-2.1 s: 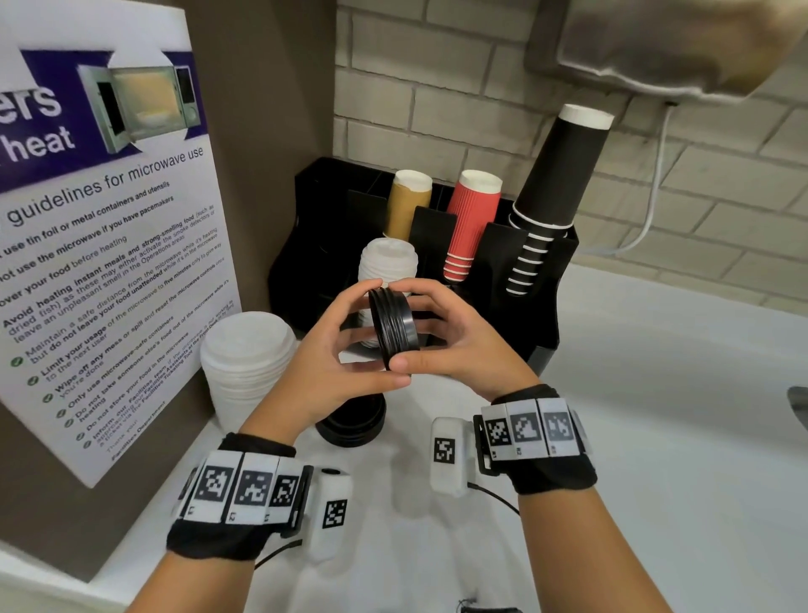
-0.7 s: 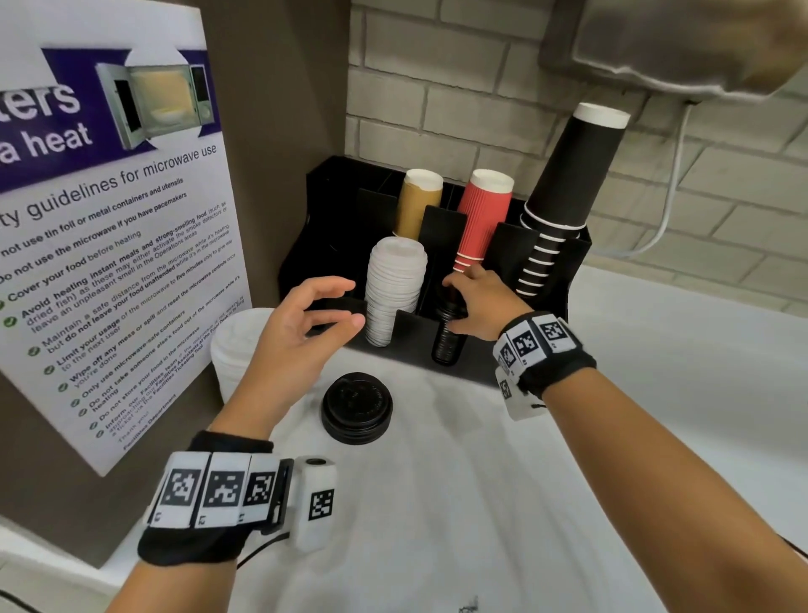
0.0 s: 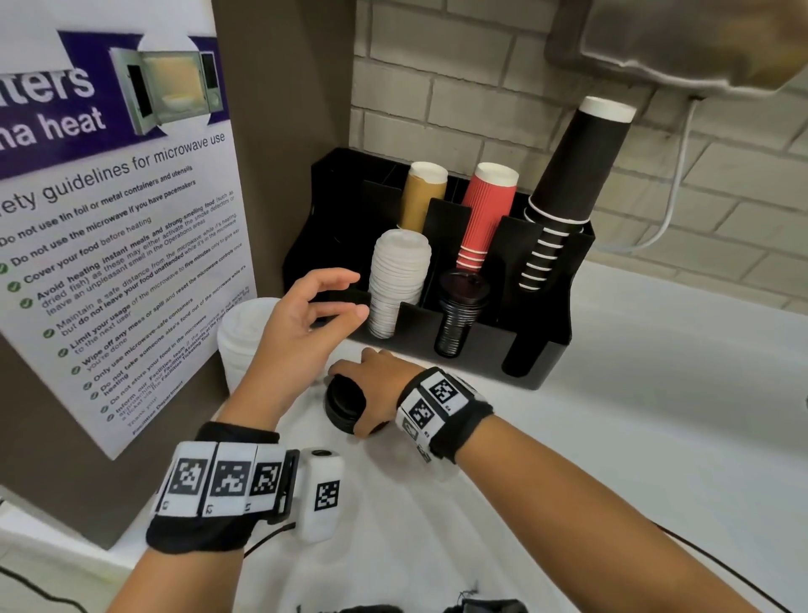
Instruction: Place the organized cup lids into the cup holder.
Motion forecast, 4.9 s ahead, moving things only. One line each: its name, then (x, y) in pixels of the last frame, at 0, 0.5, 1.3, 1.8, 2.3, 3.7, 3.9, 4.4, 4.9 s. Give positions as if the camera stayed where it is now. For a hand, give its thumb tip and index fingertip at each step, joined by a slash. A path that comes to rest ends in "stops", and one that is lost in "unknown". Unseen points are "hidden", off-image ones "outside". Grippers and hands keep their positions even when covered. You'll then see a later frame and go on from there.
bunch of black lids: (345, 399) (398, 328) (425, 319) (463, 270) (459, 286) (470, 284) (470, 284) hidden hidden
bunch of black lids: hidden (367, 404) (367, 404) (367, 404) (367, 404) (419, 338) (421, 339) (462, 273) (458, 267)
left hand: (369, 308)/(364, 275) (411, 357)/(385, 270) (430, 380)/(409, 281) (379, 336)/(372, 289) (376, 326)/(370, 290) (435, 403)/(420, 291) (444, 409)/(424, 290) (412, 358)/(395, 281) (387, 345)/(382, 305)
right hand: (352, 441)/(331, 375) (381, 356)/(382, 290) (412, 357)/(413, 290) (464, 296)/(456, 246) (458, 314)/(453, 266) (408, 377)/(411, 298) (412, 378)/(413, 299) (447, 307)/(466, 252) (461, 296)/(449, 254)

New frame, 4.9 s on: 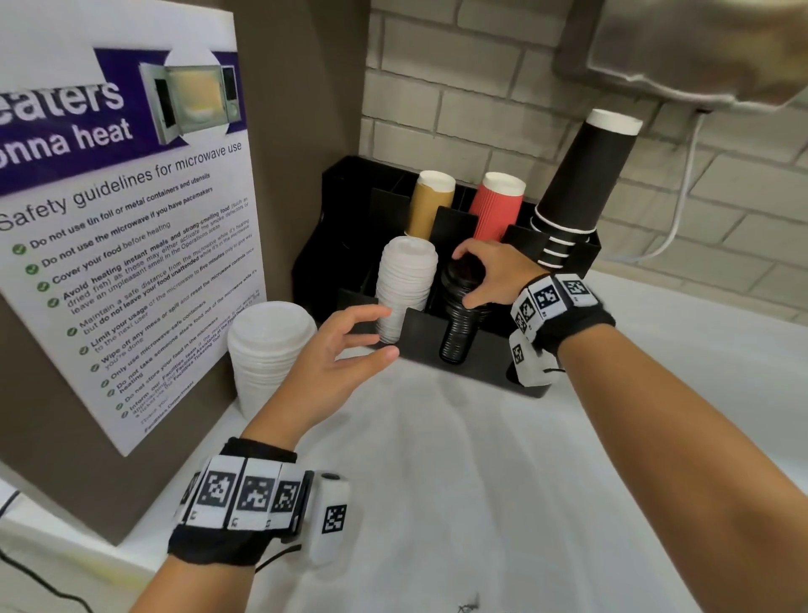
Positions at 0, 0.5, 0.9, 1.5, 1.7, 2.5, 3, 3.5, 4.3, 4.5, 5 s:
bunch of black lids: (463, 274) (460, 290) (460, 288) (476, 288) stops
stack of large white lids: (269, 354) (269, 354) (269, 354) (296, 377) (284, 375) (460, 388) (482, 387) (482, 412) stops
bunch of white lids: hidden hidden hidden hidden hidden hidden hidden (449, 335) (444, 321) (456, 316) (543, 308)
left hand: (393, 350)/(389, 310) (399, 348)/(398, 309) (403, 346)/(404, 307) (303, 327)/(307, 296) (286, 332)/(283, 304) (448, 367)/(458, 324) (412, 330)/(433, 296) (404, 329)/(409, 302) (451, 325)/(433, 280) (452, 326)/(430, 275) (384, 306)/(399, 294)
right hand: (466, 303)/(455, 261) (468, 319)/(465, 269) (466, 313)/(458, 272) (279, 396)/(299, 307) (269, 395)/(290, 309) (422, 387)/(457, 317) (448, 378)/(473, 298) (436, 372)/(437, 297) (439, 360)/(434, 274) (446, 353)/(445, 273) (528, 328)/(544, 279)

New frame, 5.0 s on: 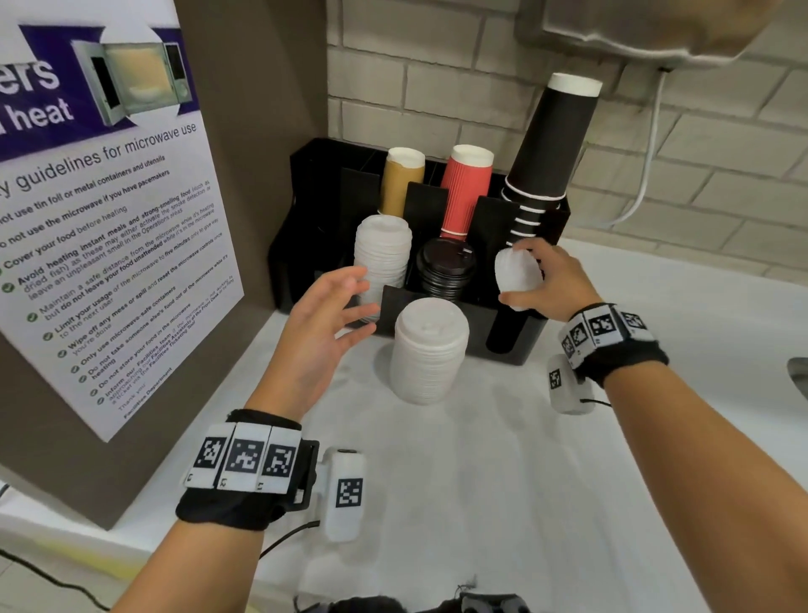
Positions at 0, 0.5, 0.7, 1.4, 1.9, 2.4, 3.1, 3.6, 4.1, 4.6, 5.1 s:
bunch of white lids: (516, 276) (502, 324) (497, 341) (503, 326) (503, 326) (503, 326) (503, 326) (503, 326) hidden hidden hidden
bunch of white lids: hidden hidden hidden (418, 323) (399, 298) (417, 307) (432, 304) (515, 275) (495, 311) (496, 332) (497, 312)
left hand: (350, 278)/(367, 267) (343, 283)/(359, 273) (340, 281)/(356, 272) (347, 283)/(360, 274) (418, 342)/(385, 256) (432, 361)/(407, 259) (437, 369)/(399, 256) (389, 324)/(379, 285) (381, 319)/(375, 285) stops
right hand: (503, 296)/(517, 247) (493, 344)/(491, 309) (498, 336)/(500, 316) (404, 361)/(415, 294) (387, 310)/(407, 247) (408, 336)/(416, 267) (414, 334)/(430, 263) (503, 299)/(514, 251) (493, 344)/(486, 293) (498, 334)/(492, 306) (407, 351)/(420, 297)

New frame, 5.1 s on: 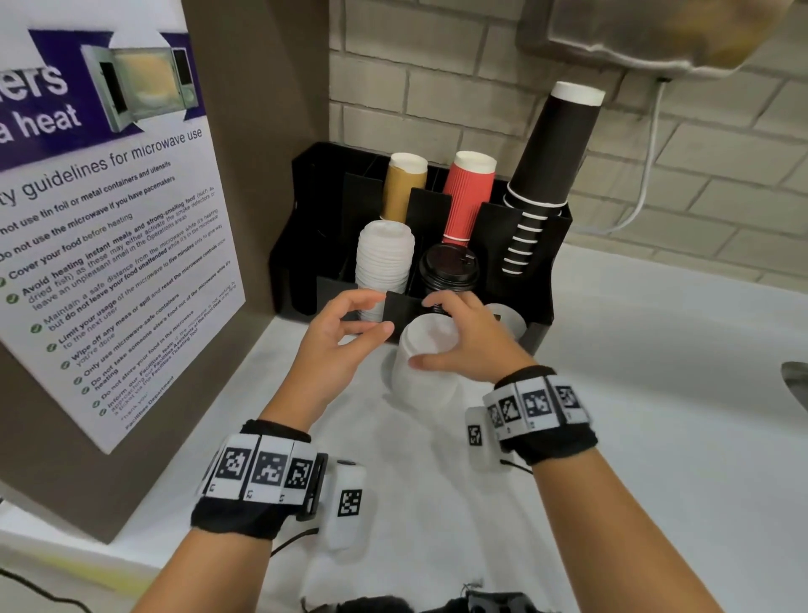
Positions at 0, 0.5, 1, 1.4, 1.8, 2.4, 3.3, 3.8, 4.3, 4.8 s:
bunch of white lids: (427, 337) (422, 331) (408, 306) (408, 305) (514, 260) (497, 304) (501, 306) stops
bunch of white lids: hidden hidden hidden hidden hidden hidden hidden (414, 347) (421, 301) (424, 311)
left hand: (388, 325)/(386, 295) (380, 323)/(377, 293) (424, 359)/(403, 270) (425, 359)/(406, 265) (389, 316)/(380, 268) (394, 320)/(393, 286) (388, 319)/(387, 286) (380, 319)/(379, 291) (429, 352)/(400, 268) (435, 359)/(410, 274)
right hand: (413, 358)/(424, 303) (411, 362)/(418, 296) (399, 335)/(412, 267) (405, 343)/(416, 272) (501, 272)/(527, 225) (501, 334)/(491, 282) (443, 317)/(441, 273) (409, 383)/(395, 324) (403, 329)/(407, 273) (418, 350)/(423, 278)

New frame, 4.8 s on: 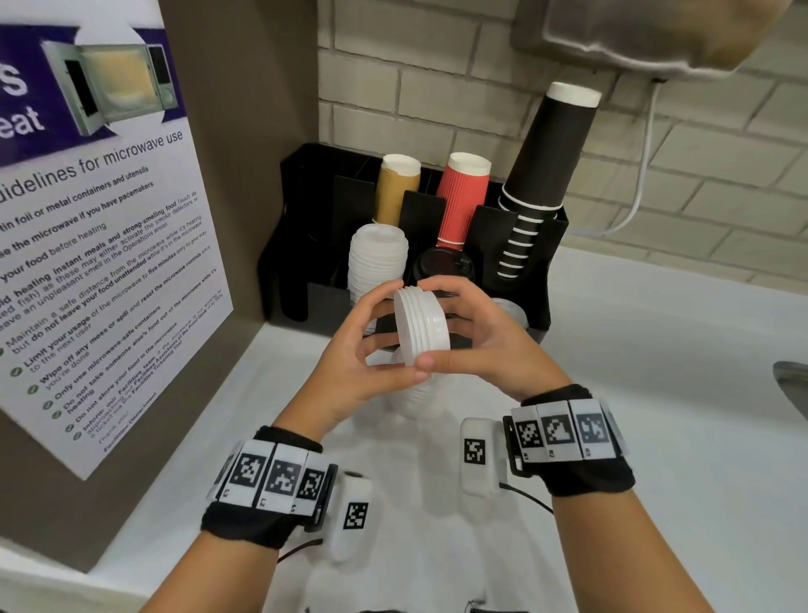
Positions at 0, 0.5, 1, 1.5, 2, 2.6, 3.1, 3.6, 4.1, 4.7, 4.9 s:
bunch of white lids: (422, 326) (496, 267) (501, 297) (498, 307) (510, 311) (510, 311) (510, 311) (510, 311) (510, 311) hidden hidden
bunch of white lids: hidden hidden hidden hidden hidden (412, 363) (424, 335) (443, 348) (525, 273) (501, 304) (498, 307)
left hand: (432, 372)/(405, 282) (406, 344)/(388, 284) (385, 337)/(382, 303) (379, 339)/(377, 308) (387, 336)/(381, 306) (388, 343)/(387, 313) (435, 381)/(404, 292) (447, 393)/(424, 298) (398, 347)/(383, 298) (387, 350)/(381, 313) (393, 351)/(387, 314)
right hand: (415, 362)/(419, 287) (470, 292)/(495, 236) (502, 327)/(491, 276) (497, 340)/(492, 278) (436, 352)/(432, 313) (404, 395)/(400, 335) (405, 353)/(405, 290) (423, 374)/(426, 299) (500, 287)/(520, 239) (501, 330)/(498, 287) (500, 329)/(498, 293)

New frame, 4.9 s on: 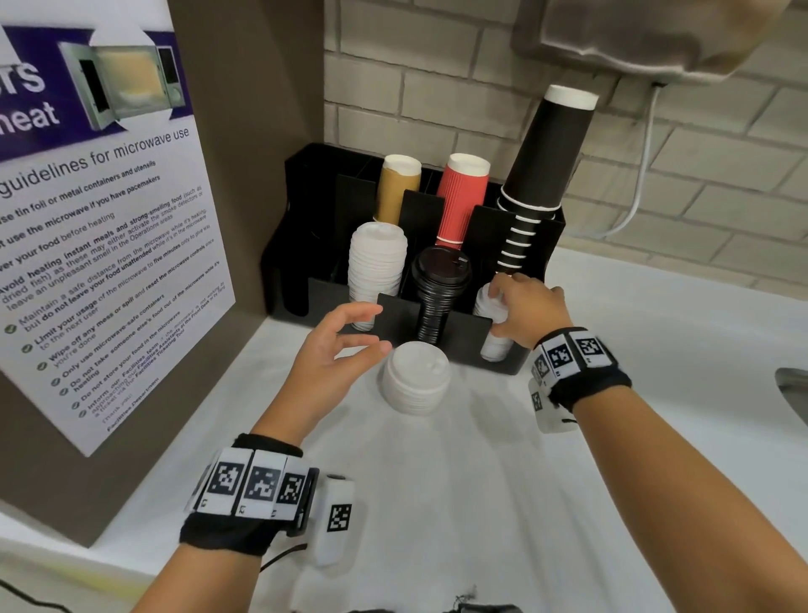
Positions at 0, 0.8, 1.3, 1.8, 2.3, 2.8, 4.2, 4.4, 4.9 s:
bunch of white lids: hidden (400, 367) (410, 332) (443, 341) (521, 270) (503, 286) (501, 294) stops
bunch of white lids: hidden hidden hidden hidden hidden hidden (405, 363) (407, 328) (413, 338)
left hand: (387, 343)/(381, 307) (365, 343)/(365, 315) (425, 381)/(394, 289) (454, 391)/(437, 298) (411, 349)/(400, 302) (397, 354)/(395, 316) (362, 335)/(362, 306) (395, 363)/(378, 296) (426, 393)/(411, 297)
right hand: (496, 327)/(494, 292) (400, 401)/(394, 341) (401, 361)/(401, 295) (429, 370)/(436, 301) (506, 285)/(520, 249) (494, 307)/(498, 263) (400, 398)/(398, 338) (384, 358)/(397, 298) (401, 371)/(409, 305)

